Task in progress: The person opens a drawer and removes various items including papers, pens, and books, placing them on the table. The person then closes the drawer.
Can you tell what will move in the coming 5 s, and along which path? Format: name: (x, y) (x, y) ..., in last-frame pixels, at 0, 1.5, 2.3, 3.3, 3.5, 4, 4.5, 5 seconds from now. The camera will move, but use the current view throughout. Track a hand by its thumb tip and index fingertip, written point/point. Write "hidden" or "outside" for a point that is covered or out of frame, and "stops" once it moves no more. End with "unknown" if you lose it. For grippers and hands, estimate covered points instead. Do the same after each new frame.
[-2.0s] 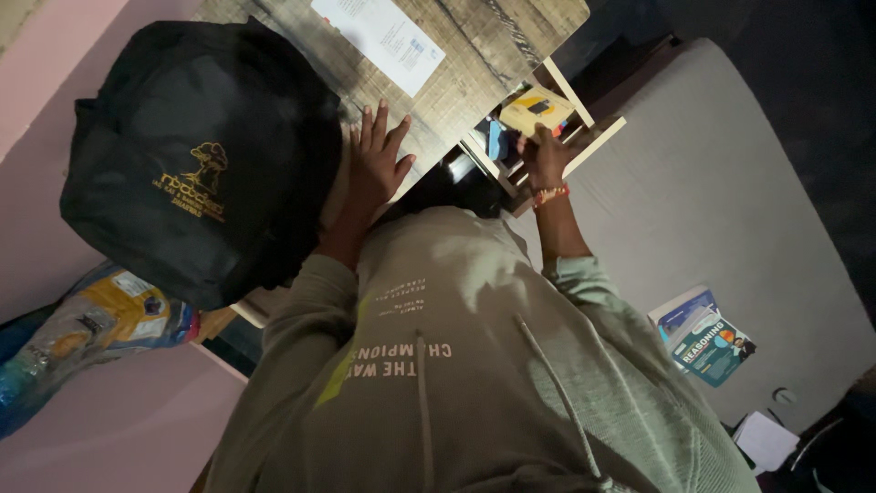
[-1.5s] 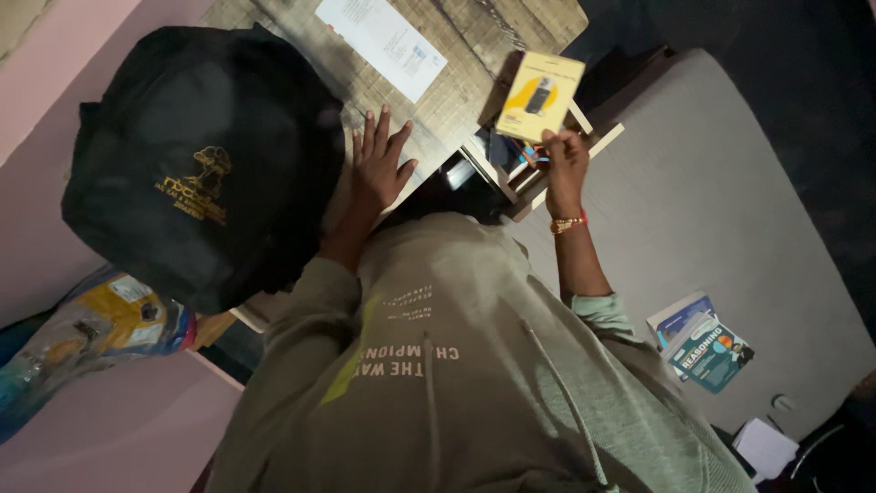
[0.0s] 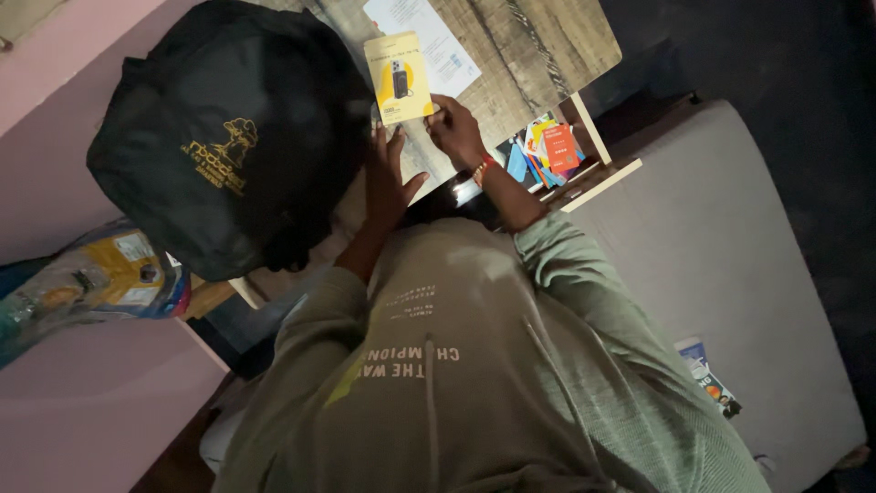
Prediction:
blue pen with light-blue cap: hidden (518, 153) (532, 164) (443, 88) stops
left hand: (427, 176)/(399, 132) (427, 176)/(439, 156) (429, 177)/(440, 155) (437, 189)/(432, 155) (438, 190)/(433, 154) (434, 184)/(432, 151) (432, 176)/(429, 146) (430, 177)/(426, 146)
right hand: (432, 120)/(427, 101) (508, 185)/(523, 176) (529, 185)/(522, 183) (469, 120)/(473, 106) (495, 129)/(491, 123) (543, 173)/(542, 174) (522, 182)/(530, 178) (524, 181)/(529, 179)

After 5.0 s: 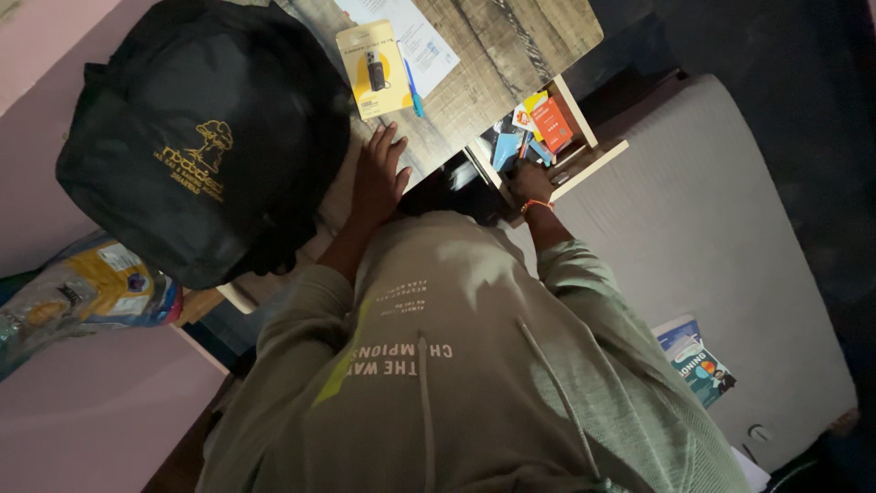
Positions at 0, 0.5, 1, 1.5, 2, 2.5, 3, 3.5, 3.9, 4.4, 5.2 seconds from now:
blue pen with translucent barrel: (525, 149) (522, 149) (518, 130) (453, 78) (410, 68) stops
orange pen: (526, 148) (526, 148) (526, 148) (526, 148) (526, 148) (526, 148) (526, 148) (522, 147) (507, 133) (429, 75) (435, 77)
right hand: (508, 172)/(513, 169) (501, 173)/(513, 170) (515, 157)/(527, 140) (464, 117)/(467, 101) (465, 95)/(469, 88) (504, 166)/(510, 159) (498, 169)/(499, 165) (507, 162)/(517, 160) (502, 151)/(512, 140) (444, 88)/(450, 71) (490, 158)/(494, 141)

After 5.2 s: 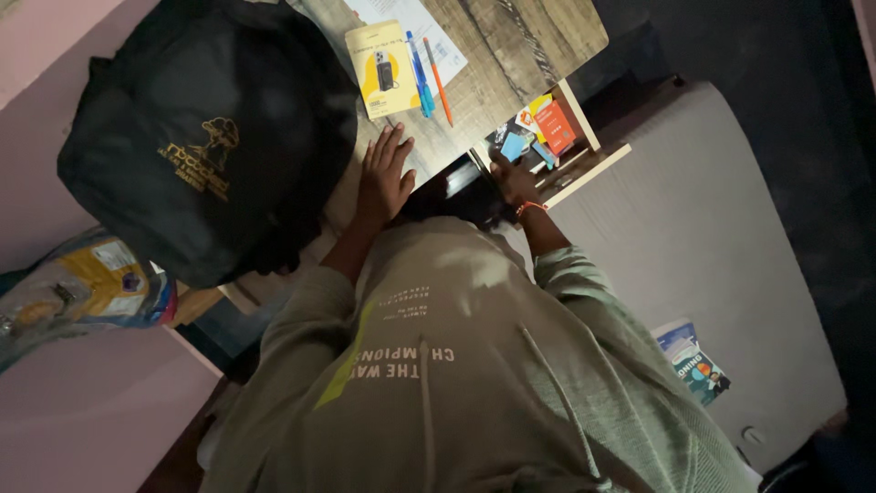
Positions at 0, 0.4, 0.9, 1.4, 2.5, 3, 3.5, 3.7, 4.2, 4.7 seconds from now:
yellow phone-picture packet: (383, 70) (383, 70) (383, 70) (383, 70) (379, 78) (346, 54) (354, 64) stops
orange pen: (438, 82) (438, 82) (438, 82) (438, 82) (435, 108) (422, 96) (416, 86) stops
small light-blue card: (513, 145) (514, 150) (520, 142) (468, 78) (449, 84) (449, 84) (449, 66) (454, 65) (464, 66) (450, 68)
white printed paper: (422, 34) (422, 34) (422, 34) (422, 34) (422, 34) (422, 34) (422, 34) (422, 34) (393, 28) (409, 3)
left hand: (411, 173)/(409, 140) (411, 173)/(407, 142) (410, 170)/(407, 141) (412, 174)/(414, 145) (403, 123)/(414, 103) (373, 104)/(383, 68) (415, 163)/(402, 127) (416, 169)/(403, 130) (421, 173)/(411, 137) (421, 173)/(410, 139)
right hand: (490, 164)/(494, 147) (489, 171)/(492, 164) (533, 151)/(538, 141) (486, 92)/(484, 86) (444, 159)/(434, 134) (439, 158)/(436, 130) (444, 104)/(443, 76) (443, 107)/(438, 69) (446, 103)/(447, 60) (457, 71)/(464, 38)

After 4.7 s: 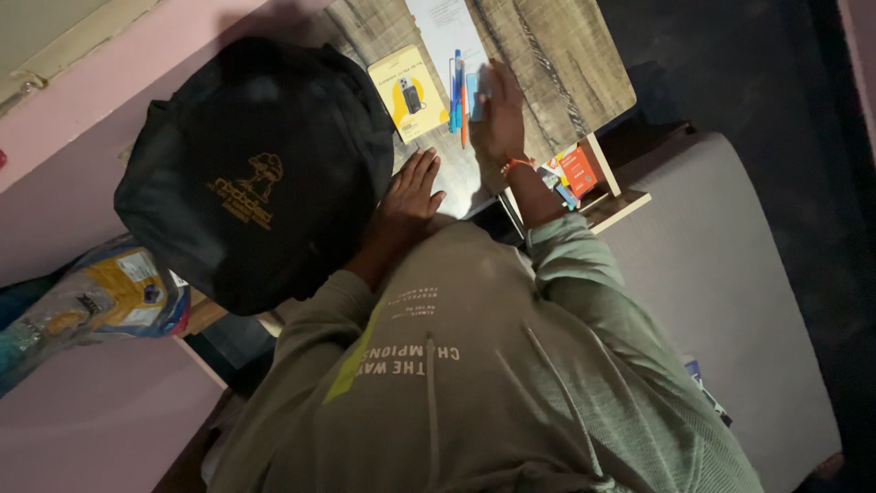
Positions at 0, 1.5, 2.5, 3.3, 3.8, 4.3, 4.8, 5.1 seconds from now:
white printed paper: (449, 34) (431, 39) stops
blue-bordered photo card with white back: hidden hidden hidden hidden (576, 172) (568, 179) (537, 163) (510, 144)
red-orange card: (579, 171) (579, 171) (579, 171) (574, 151) (576, 150) hidden hidden hidden
left hand: (443, 192)/(434, 159) (442, 189)/(437, 151) (441, 189)/(436, 150) (439, 189)/(436, 150) (440, 189)/(435, 150) (440, 190)/(437, 151) (439, 189)/(436, 151) (459, 160)/(459, 151)
right hand: (481, 97)/(489, 67) (492, 182)/(497, 172) (517, 192)/(530, 176) (545, 181)/(553, 160) (545, 188)/(544, 176) (546, 191)/(546, 178) (552, 170)/(568, 158) (531, 146)/(540, 133)

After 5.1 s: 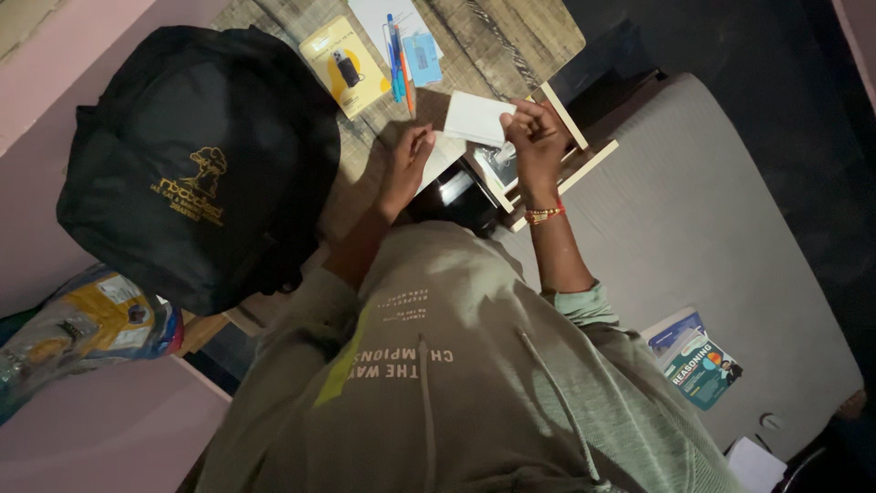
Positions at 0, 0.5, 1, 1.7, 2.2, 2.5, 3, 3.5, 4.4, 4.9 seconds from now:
blue-bordered photo card with white back: (479, 119) (443, 134) (418, 142) (413, 68) (413, 57) stops
pink pen with teal cap: hidden (534, 156) (534, 156) (534, 156) (534, 156) (534, 156) (534, 156) (534, 156) (528, 144) (464, 147)
left hand: (433, 141)/(434, 131) (430, 132)/(431, 133) (413, 137)/(413, 124) (411, 196)/(403, 151) (416, 198)/(413, 146) (413, 195)/(409, 142) (413, 191)/(407, 137) (411, 191)/(405, 137) (409, 191)/(404, 139) (432, 166)/(421, 123)
right hand: (506, 119)/(513, 105) (463, 143)/(470, 129) (459, 154)/(458, 126) (456, 96)/(454, 88) (490, 130)/(482, 124) (530, 143)/(532, 125) (493, 174)/(504, 159) (493, 175)/(493, 168) (514, 164)/(520, 158) (485, 154)/(484, 145)

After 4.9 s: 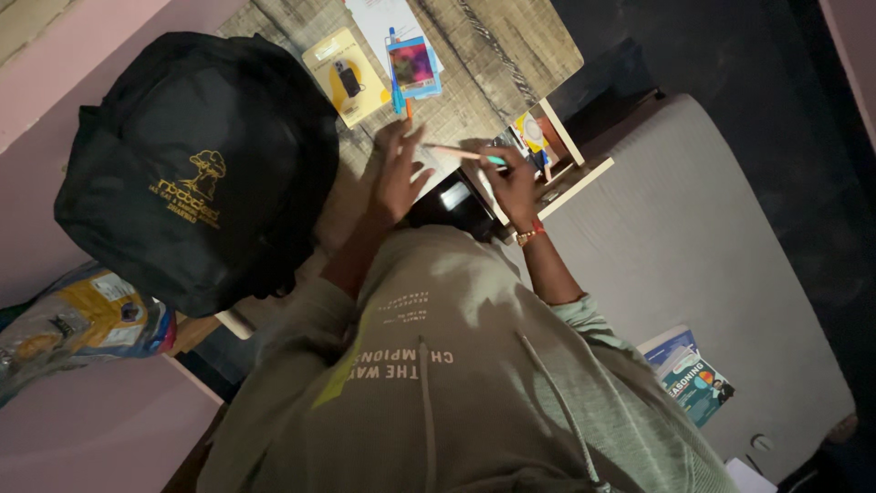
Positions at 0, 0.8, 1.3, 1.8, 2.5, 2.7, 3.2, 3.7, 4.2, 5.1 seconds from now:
pink pen with teal cap: (464, 153) (355, 69) (346, 65) stops
white pen with dark-blue cap: (545, 162) (545, 162) (545, 162) (545, 162) (545, 162) (541, 160) (534, 158) (523, 140) (456, 146) (323, 71)
left hand: (431, 172)/(422, 129) (376, 98)/(371, 108) (380, 122)/(355, 98) (418, 163)/(406, 133) (418, 169)/(409, 137) (417, 169)/(411, 138) (416, 171)/(411, 141) (417, 163)/(408, 138) (445, 156)/(444, 143) (359, 111)/(340, 97)
right hand: (484, 162)/(483, 153) (454, 168)/(460, 143) (451, 167)/(460, 142) (514, 165)/(529, 152) (502, 189)/(525, 171) (527, 176)/(550, 147) (525, 183)/(532, 177) (521, 158)/(524, 151) (477, 131)/(470, 127) (490, 192)/(491, 186)

